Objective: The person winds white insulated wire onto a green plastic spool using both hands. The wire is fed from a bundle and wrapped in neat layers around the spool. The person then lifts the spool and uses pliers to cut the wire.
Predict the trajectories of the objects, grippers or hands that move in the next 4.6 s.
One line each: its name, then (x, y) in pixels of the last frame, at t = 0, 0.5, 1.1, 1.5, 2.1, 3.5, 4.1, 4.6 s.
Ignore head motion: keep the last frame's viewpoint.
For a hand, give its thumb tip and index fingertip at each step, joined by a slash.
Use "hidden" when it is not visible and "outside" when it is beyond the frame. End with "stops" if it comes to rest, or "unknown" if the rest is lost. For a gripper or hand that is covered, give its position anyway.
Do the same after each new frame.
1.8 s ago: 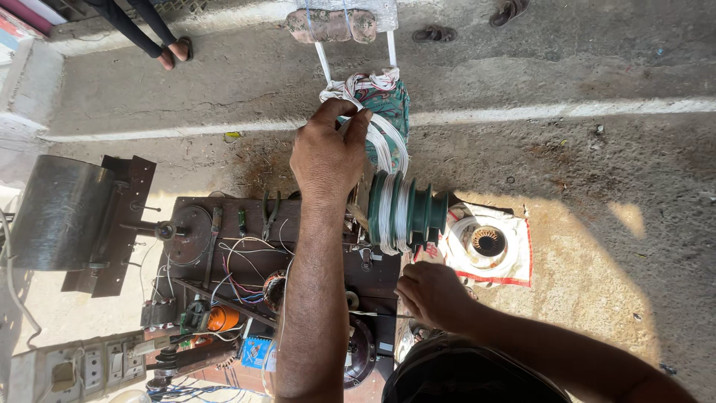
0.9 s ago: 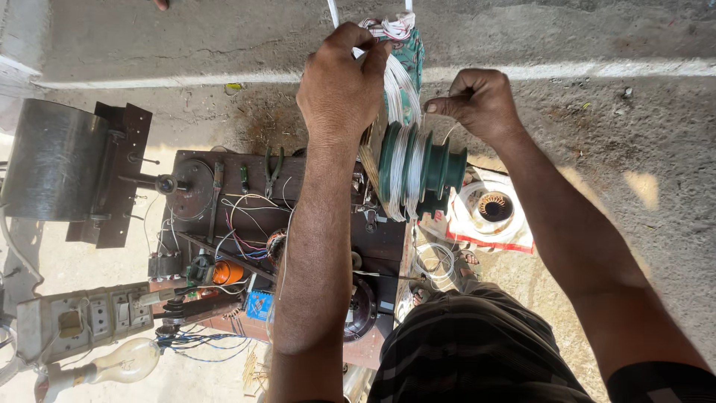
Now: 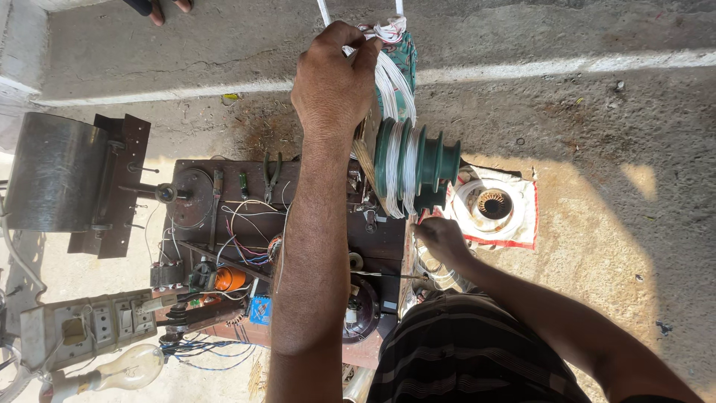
left hand: (375, 42)/(362, 47) (374, 41)/(361, 45) (373, 48)/(361, 48) (360, 61)/(353, 49) (374, 68)/(362, 46) (361, 69)/(361, 42) (368, 77)/(368, 45) (376, 74)/(371, 49)
right hand: (412, 231)/(420, 237) (416, 187)/(441, 183) (432, 127)/(446, 131) (427, 190)/(427, 191) (426, 217)/(430, 222) (432, 125)/(452, 131) (435, 172)/(432, 174) (432, 213)/(435, 222)

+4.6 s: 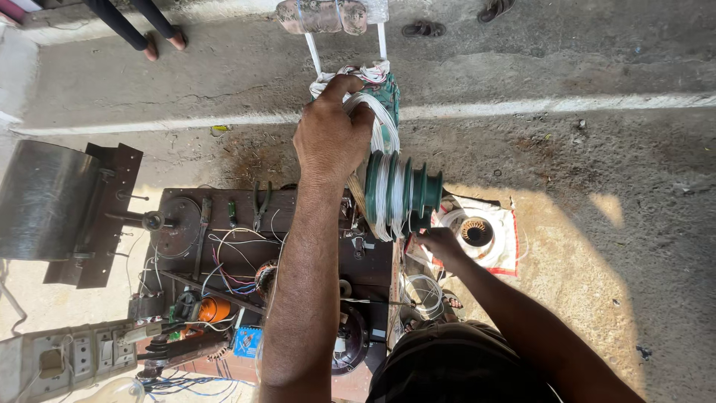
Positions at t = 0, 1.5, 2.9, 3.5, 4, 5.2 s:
right hand: (416, 236)/(419, 245) (407, 271)/(421, 265) (410, 169)/(432, 159) (406, 260)/(408, 260) (418, 138)/(429, 141) (409, 246)/(419, 259)

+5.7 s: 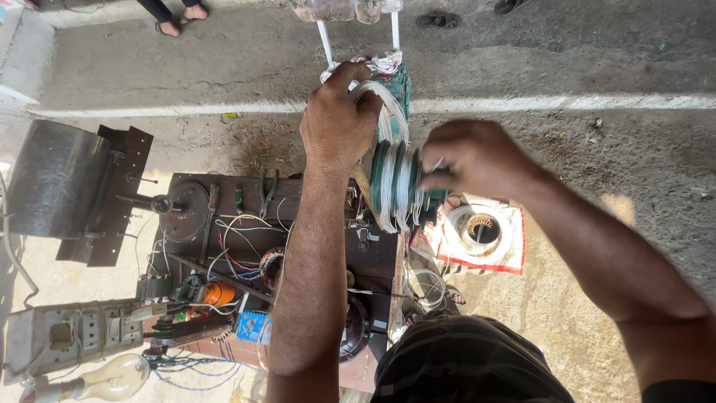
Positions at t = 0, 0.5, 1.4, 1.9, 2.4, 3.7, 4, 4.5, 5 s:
right hand: (421, 185)/(437, 170) (424, 228)/(426, 240) (419, 248)/(426, 263) (430, 116)/(451, 113) (412, 283)/(420, 285) (432, 201)/(441, 205) (433, 177)/(440, 179) (425, 276)/(427, 271) (422, 211)/(430, 218)

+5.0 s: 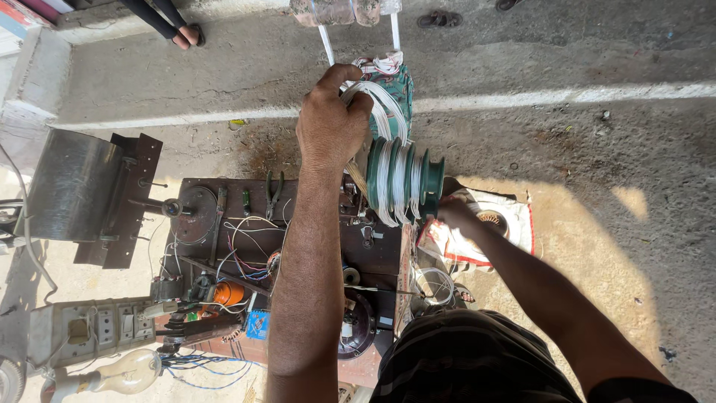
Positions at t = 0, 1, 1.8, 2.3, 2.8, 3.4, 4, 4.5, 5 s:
right hand: (423, 211)/(431, 217) (426, 191)/(427, 198) (425, 174)/(431, 177) (426, 243)/(429, 243) (424, 215)/(430, 222) (420, 199)/(423, 195) (425, 165)/(427, 169) (406, 270)/(407, 273) (427, 141)/(434, 141)

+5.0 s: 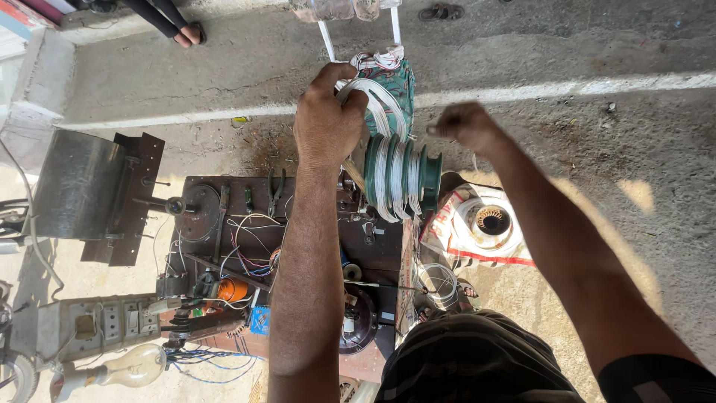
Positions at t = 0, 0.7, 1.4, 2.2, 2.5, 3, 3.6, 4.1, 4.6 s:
right hand: (429, 134)/(437, 135) (424, 178)/(431, 181) (408, 267)/(421, 269) (429, 204)/(428, 214) (405, 286)/(412, 286) (432, 155)/(442, 159) (416, 212)/(423, 219) (428, 201)/(431, 209) (419, 164)/(431, 159)

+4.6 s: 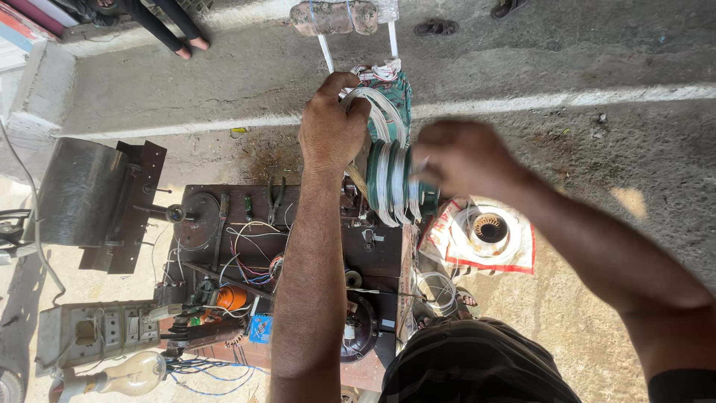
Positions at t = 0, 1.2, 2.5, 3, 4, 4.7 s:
right hand: (417, 172)/(428, 166) (428, 155)/(439, 160) (415, 259)/(417, 258) (419, 149)/(430, 144) (416, 206)/(425, 205) (415, 255)/(422, 261)

